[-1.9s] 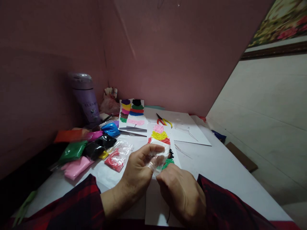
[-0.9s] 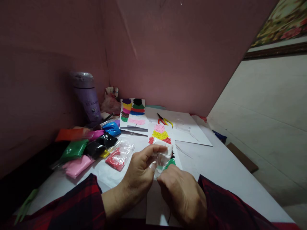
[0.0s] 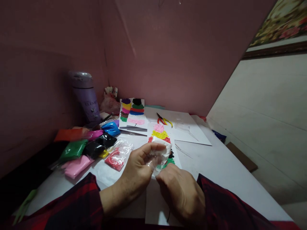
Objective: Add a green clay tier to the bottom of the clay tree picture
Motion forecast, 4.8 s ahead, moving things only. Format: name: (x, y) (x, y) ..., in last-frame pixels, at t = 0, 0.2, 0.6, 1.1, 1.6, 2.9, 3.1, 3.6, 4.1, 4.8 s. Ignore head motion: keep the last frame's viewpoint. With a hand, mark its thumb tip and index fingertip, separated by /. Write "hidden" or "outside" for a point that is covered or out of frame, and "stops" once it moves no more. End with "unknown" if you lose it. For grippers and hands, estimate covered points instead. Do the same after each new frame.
clear plastic bag of white clay: (160, 155) (160, 155) (160, 154) (159, 155) (160, 154) (157, 145) (156, 146) (159, 144) (158, 145) (159, 146)
left hand: (163, 156)/(166, 149) (164, 157)/(166, 150) (163, 157)/(166, 150) (164, 157)/(165, 151) (164, 158)/(166, 148) (169, 155)/(163, 147) (166, 152)/(161, 146) (170, 148)/(170, 154) (168, 149)/(164, 159) (166, 152)/(171, 157)
right hand: (165, 179)/(157, 183) (163, 180)/(156, 182) (164, 179)/(158, 183) (161, 182)/(154, 182) (161, 180)/(156, 181) (163, 166)/(164, 182) (161, 167)/(163, 182) (164, 162)/(163, 178) (159, 167)/(160, 183) (161, 164)/(163, 183)

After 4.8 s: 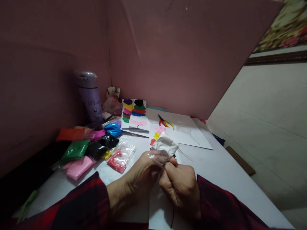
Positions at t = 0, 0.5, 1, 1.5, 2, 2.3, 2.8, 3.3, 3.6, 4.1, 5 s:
clear plastic bag of white clay: (164, 149) (162, 146) (162, 148) (164, 150) (164, 148) (162, 148) (160, 147) (162, 148) (165, 151) (168, 159) (174, 154)
left hand: (172, 155)/(176, 161) (172, 153)/(179, 158) (173, 158)/(176, 163) (174, 155)/(180, 160) (174, 155)/(179, 160) (172, 156)/(174, 162) (170, 150)/(175, 162) (171, 152)/(177, 162) (170, 159)/(175, 165) (176, 167)/(172, 155) (166, 156)/(164, 157)
right hand: (165, 167)/(167, 187) (168, 166)/(172, 185) (165, 171)/(168, 192) (167, 168)/(170, 188) (169, 167)/(172, 188) (165, 171)/(169, 191) (167, 167)/(171, 188) (166, 170)/(169, 187) (185, 151)/(184, 157) (176, 149)/(174, 149) (180, 143)/(175, 146)

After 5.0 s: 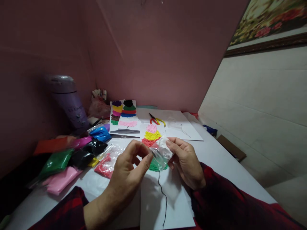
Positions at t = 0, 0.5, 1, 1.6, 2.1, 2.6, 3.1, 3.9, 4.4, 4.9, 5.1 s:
clear plastic bag of white clay: (161, 152) (160, 156) (163, 166) (152, 149) (151, 151) (152, 152) (153, 155) (153, 155) (153, 155) (156, 168) (156, 172)
left hand: (152, 155)/(151, 156) (148, 169)/(171, 160) (155, 170)/(171, 164) (156, 155)/(158, 145) (157, 156)/(155, 148) (156, 156)/(154, 149) (158, 159)/(155, 155) (156, 156)/(154, 151) (156, 158)/(152, 157) (159, 171)/(160, 166) (160, 176)/(162, 174)
right hand: (166, 140)/(163, 143) (164, 143)/(161, 146) (162, 148)/(157, 148) (159, 148)/(158, 156) (157, 153)/(158, 161) (157, 153)/(159, 162) (157, 154)/(160, 164) (157, 154)/(162, 166) (157, 155)/(161, 166) (157, 153)/(155, 156) (155, 157)/(158, 160)

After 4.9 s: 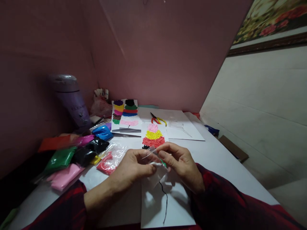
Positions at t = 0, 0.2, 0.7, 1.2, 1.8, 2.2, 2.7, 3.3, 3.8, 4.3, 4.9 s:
clear plastic bag of white clay: (156, 166) (156, 171) (157, 180) (157, 175) (159, 175) (158, 176) (152, 155) (151, 157) (151, 156) (153, 156) (152, 160)
left hand: (160, 169)/(160, 164) (161, 175)/(162, 172) (156, 181)/(164, 180) (159, 180)/(160, 175) (161, 179)/(164, 171) (160, 180)/(161, 177) (156, 157)/(154, 146) (156, 164)/(154, 162) (159, 161)/(151, 157) (158, 159)/(157, 151) (158, 155)/(156, 155)
right hand: (158, 151)/(156, 155) (156, 156)/(159, 159) (157, 157)/(160, 162) (158, 153)/(162, 158) (159, 153)/(162, 156) (158, 154)/(161, 158) (159, 147)/(160, 156) (157, 152)/(161, 159) (159, 149)/(162, 157) (159, 148)/(163, 156) (159, 152)/(162, 160)

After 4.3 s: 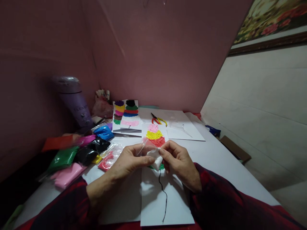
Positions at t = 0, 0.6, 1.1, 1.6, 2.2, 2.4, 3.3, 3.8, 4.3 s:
left hand: (157, 158)/(157, 150) (157, 154)/(155, 155) (155, 153)/(152, 161) (157, 154)/(152, 158) (158, 154)/(158, 149) (157, 155)/(157, 154) (158, 166)/(159, 157) (158, 166)/(158, 166) (159, 156)/(158, 151)
right hand: (159, 148)/(163, 156) (158, 152)/(162, 160) (158, 154)/(161, 162) (160, 149)/(163, 158) (160, 148)/(164, 156) (160, 149)/(164, 157) (160, 148)/(164, 155) stops

